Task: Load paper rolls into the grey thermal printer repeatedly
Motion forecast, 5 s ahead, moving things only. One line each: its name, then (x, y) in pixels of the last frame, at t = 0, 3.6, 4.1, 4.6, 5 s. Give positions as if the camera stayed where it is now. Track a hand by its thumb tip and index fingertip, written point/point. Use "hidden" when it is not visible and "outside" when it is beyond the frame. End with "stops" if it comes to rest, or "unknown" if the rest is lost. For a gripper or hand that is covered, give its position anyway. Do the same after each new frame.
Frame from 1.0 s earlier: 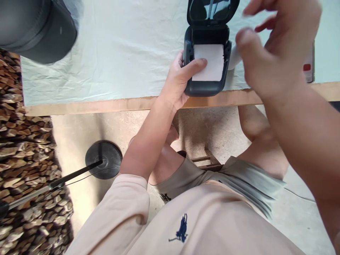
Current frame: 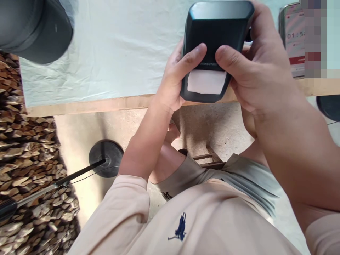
dark grey thermal printer: (212, 55) hidden (226, 55) (215, 52) (215, 55)
thick white paper roll with narrow core: (206, 80) outside stops
thin white paper roll with wide core: (249, 35) (219, 48) (228, 57) (209, 77) (210, 76)
right hand: (222, 55)/(232, 13) (226, 52)/(224, 46) outside (222, 55)/(242, 3) (222, 68)/outside

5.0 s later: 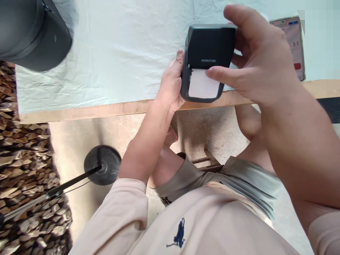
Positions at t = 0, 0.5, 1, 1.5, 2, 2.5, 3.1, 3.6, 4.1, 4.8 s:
dark grey thermal printer: (207, 64) (210, 69) (196, 64) (186, 58) (190, 55) (201, 55) (205, 52) (202, 50) (203, 62) (209, 64)
thick white paper roll with narrow core: (256, 18) (256, 18) (256, 18) (256, 18) (252, 29) outside (207, 52) (197, 76) (202, 82) (210, 60)
thin white paper roll with wide core: (204, 82) (213, 61) (272, 31) (222, 51) (231, 44) stops
left hand: (184, 49)/(201, 45) (198, 46)/(215, 49) (179, 41)/(196, 45) (166, 33)/(188, 37) (168, 32)/(193, 33) (183, 32)/(202, 30) (204, 55)/(202, 35) (189, 31)/(202, 16) (177, 43)/(192, 49) (194, 34)/(207, 46)
right hand: (214, 76)/(224, 12) (214, 60)/(214, 45) (278, 28)/(245, 26) (230, 63)/(222, 35) (242, 40)/(256, 14) (246, 19)/outside (255, 10)/outside (212, 44)/outside (212, 65)/outside (216, 62)/(214, 44)

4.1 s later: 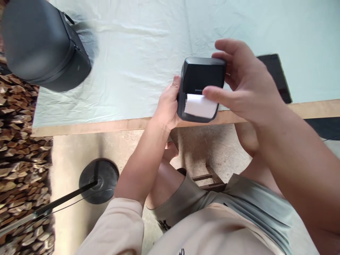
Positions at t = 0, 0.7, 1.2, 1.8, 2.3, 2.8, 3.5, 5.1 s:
dark grey thermal printer: (201, 90) (206, 92) (198, 86) (197, 84) (199, 87) (212, 83) (214, 80) (217, 87)
thick white paper roll with narrow core: (200, 106) (207, 88) (274, 50) (256, 58) stops
thin white paper roll with wide core: (224, 76) (224, 76) (224, 76) (224, 76) (238, 75) (257, 78) (254, 48) (216, 90)
left hand: (179, 76)/(191, 80) (192, 71)/(203, 78) (180, 69)/(194, 71) (178, 66)/(193, 68) (181, 67)/(196, 72) (195, 68)/(208, 79) (205, 69)/(216, 68) (210, 101)/(192, 64)
right hand: (208, 94)/(217, 46) (212, 89)/(209, 75) (279, 48)/(258, 50) (242, 69)/(245, 44) (228, 83)/(239, 63) (249, 85)/(255, 54) (248, 65)/(245, 47) (262, 46)/(241, 34)

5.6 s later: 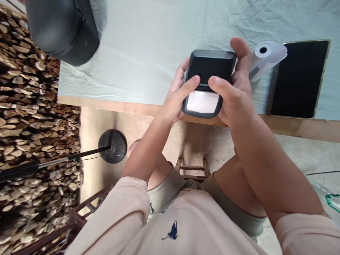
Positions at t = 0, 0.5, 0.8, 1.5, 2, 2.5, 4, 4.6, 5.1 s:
dark grey thermal printer: (207, 84) (203, 80) (204, 80) (209, 82) (207, 83) (202, 76) (201, 80) (199, 79) (202, 78)
thick white paper roll with narrow core: (262, 58) (262, 58) (262, 58) hidden hidden hidden hidden (197, 79) (201, 94)
thin white paper roll with wide core: (202, 101) (199, 99) (198, 99) (212, 77) (219, 64) (268, 28) hidden (231, 72) (231, 72)
left hand: (195, 73)/(198, 52) (177, 65)/(189, 49) (179, 63)/(193, 52) (194, 60)/(206, 47) (192, 65)/(204, 58) (182, 60)/(202, 57) (183, 65)/(199, 63) (190, 73)/(196, 61) (195, 83)/(186, 46)

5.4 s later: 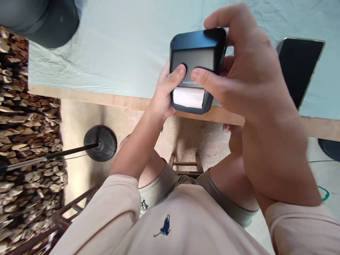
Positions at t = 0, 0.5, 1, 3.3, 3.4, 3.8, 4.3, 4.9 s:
dark grey thermal printer: (195, 72) (198, 74) (202, 77) (201, 75) (201, 78) (199, 73) (204, 75) (201, 72)
thick white paper roll with narrow core: (189, 96) (192, 94) (204, 71) hidden (279, 38) stops
thin white paper roll with wide core: (232, 64) (232, 64) (232, 64) (233, 41) (214, 60) (201, 65) (204, 78) (196, 91)
left hand: (183, 63)/(194, 61) (173, 56)/(189, 57) (187, 58)/(207, 51) (188, 57)/(205, 44) (190, 59)/(207, 44) (181, 51)/(206, 54) (191, 82)/(190, 38) (181, 59)/(194, 40)
right hand: (200, 76)/(205, 33) (206, 90)/(204, 38) (227, 46)/(225, 35) (236, 61)/(235, 5) (222, 72)/(207, 33) (215, 70)/(211, 67) (277, 5)/outside (210, 65)/(214, 40)

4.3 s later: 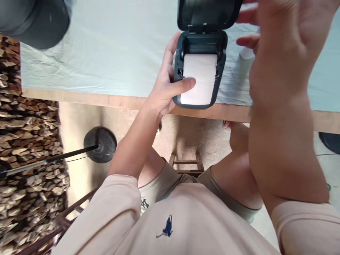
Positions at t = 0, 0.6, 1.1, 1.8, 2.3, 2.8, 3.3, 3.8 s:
dark grey thermal printer: (199, 70) (196, 66) (195, 63) (205, 75) (202, 67) (190, 60) (194, 59) (200, 63)
thick white paper roll with narrow core: (246, 52) (246, 52) (246, 52) hidden hidden hidden (259, 37) (253, 12)
thin white paper roll with wide core: (199, 73) (192, 88) (194, 78) (209, 71) (224, 56) (241, 39) (229, 61) (229, 61)
left hand: (186, 78)/(183, 30) (174, 53)/(187, 32) (169, 47)/(189, 40) (164, 89)/(184, 66) (183, 55)/(198, 35) (168, 46)/(192, 37) (174, 46)/(185, 34) (184, 53)/(202, 33)
right hand: outside (205, 58)/(208, 31) (214, 55)/(227, 46) (212, 72)/(211, 52) unknown

